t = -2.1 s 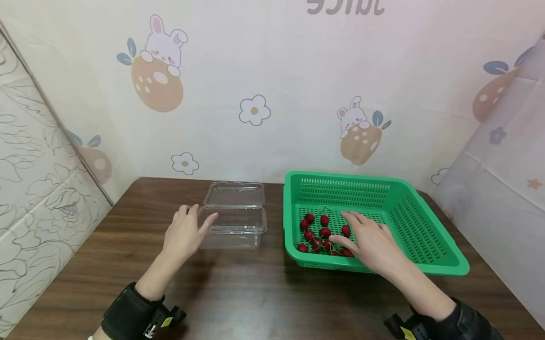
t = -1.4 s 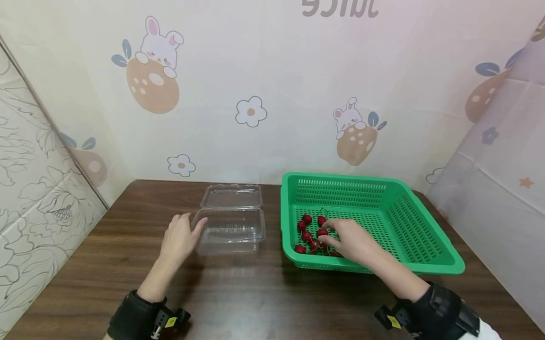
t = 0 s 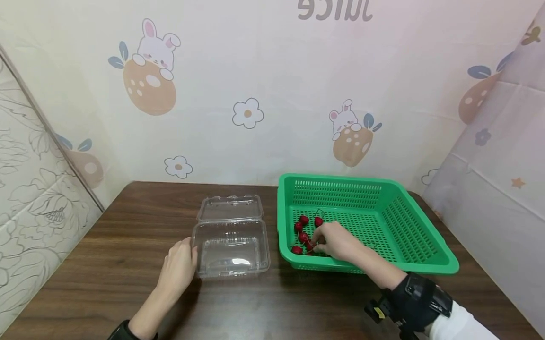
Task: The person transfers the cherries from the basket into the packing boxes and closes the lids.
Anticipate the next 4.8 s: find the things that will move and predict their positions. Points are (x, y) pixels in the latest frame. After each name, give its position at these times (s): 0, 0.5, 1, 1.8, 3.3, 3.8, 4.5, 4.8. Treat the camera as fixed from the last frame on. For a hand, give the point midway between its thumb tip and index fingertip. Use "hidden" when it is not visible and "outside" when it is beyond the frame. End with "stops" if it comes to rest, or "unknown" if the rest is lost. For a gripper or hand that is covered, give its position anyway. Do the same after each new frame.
pair of red cherries: (301, 252) (301, 252) (305, 252) (308, 242) (252, 237) (229, 249) (216, 271) (216, 275)
left hand: (200, 248) (200, 255) (200, 253) (199, 254) (199, 256) stops
right hand: (322, 249) (322, 249) (325, 244) (331, 232) (278, 230) (252, 240) (236, 260) (234, 264)

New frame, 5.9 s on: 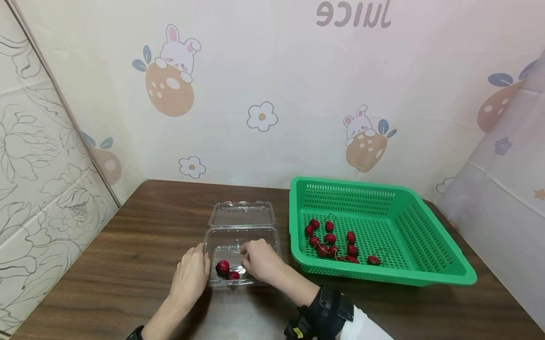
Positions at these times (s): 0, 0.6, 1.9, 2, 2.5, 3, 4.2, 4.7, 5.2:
right hand: (249, 260) (251, 261) (313, 246) (320, 244) (354, 234) (376, 233) (390, 249) stops

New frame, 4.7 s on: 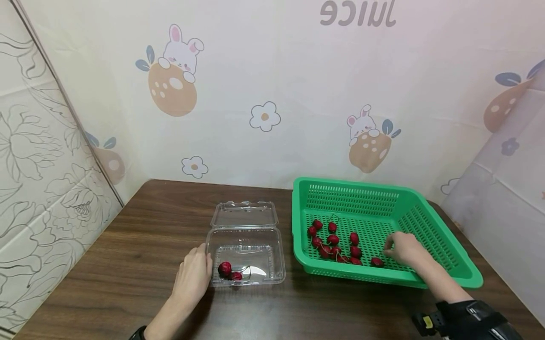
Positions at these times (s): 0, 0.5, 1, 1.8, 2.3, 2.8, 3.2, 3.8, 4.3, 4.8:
pair of red cherries: (381, 264) (382, 265) (383, 260) (375, 249) (363, 245) (343, 244) (321, 242) (283, 246) (267, 256) (259, 261)
right hand: (395, 254) (397, 252) (397, 247) (392, 237) (378, 230) (358, 228) (333, 224) (295, 231) (275, 241) (264, 247)

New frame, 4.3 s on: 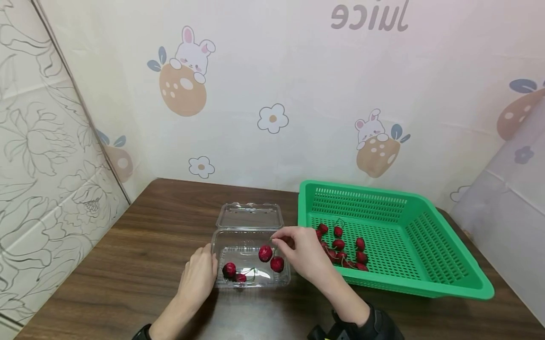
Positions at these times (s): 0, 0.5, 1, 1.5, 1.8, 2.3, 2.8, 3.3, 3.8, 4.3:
pair of red cherries: (272, 259) (263, 264) (262, 271) (261, 276) (261, 275) (261, 277) (261, 277) stops
right hand: (280, 243) (269, 249) (265, 257) (263, 264) (264, 265) (265, 263) (266, 258) (266, 252) (279, 251) (297, 247)

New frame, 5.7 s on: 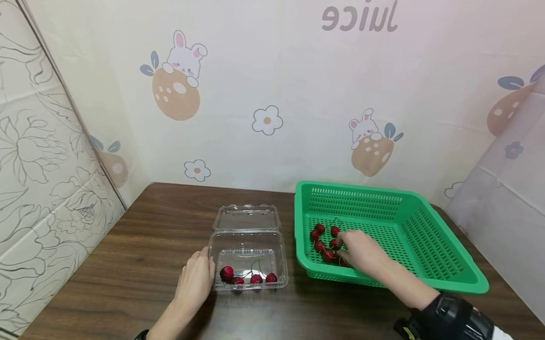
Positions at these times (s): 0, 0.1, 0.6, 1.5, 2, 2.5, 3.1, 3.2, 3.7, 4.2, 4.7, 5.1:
pair of red cherries: hidden hidden hidden hidden (349, 264) (354, 265) (357, 261) (356, 259) (351, 251) (343, 243) (325, 235) (309, 232)
right hand: (347, 254) (347, 254) (346, 258) (346, 263) (352, 264) (357, 258) (360, 245) (360, 243) (356, 235) (348, 229) (332, 223) (315, 219)

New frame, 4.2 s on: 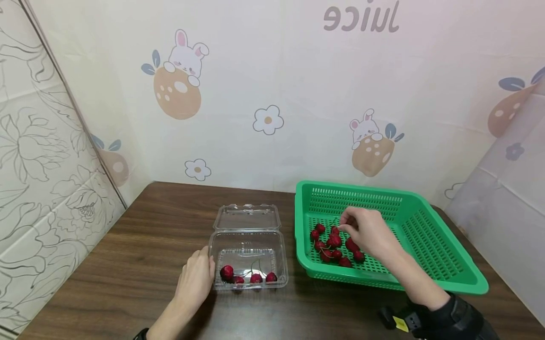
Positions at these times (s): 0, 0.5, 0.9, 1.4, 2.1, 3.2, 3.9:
pair of red cherries: (343, 243) (326, 235) (310, 232) (286, 235) (264, 248) (259, 254) (259, 271)
right hand: (349, 230) (332, 223) (315, 219) (290, 225) (266, 237) (262, 246) (261, 254)

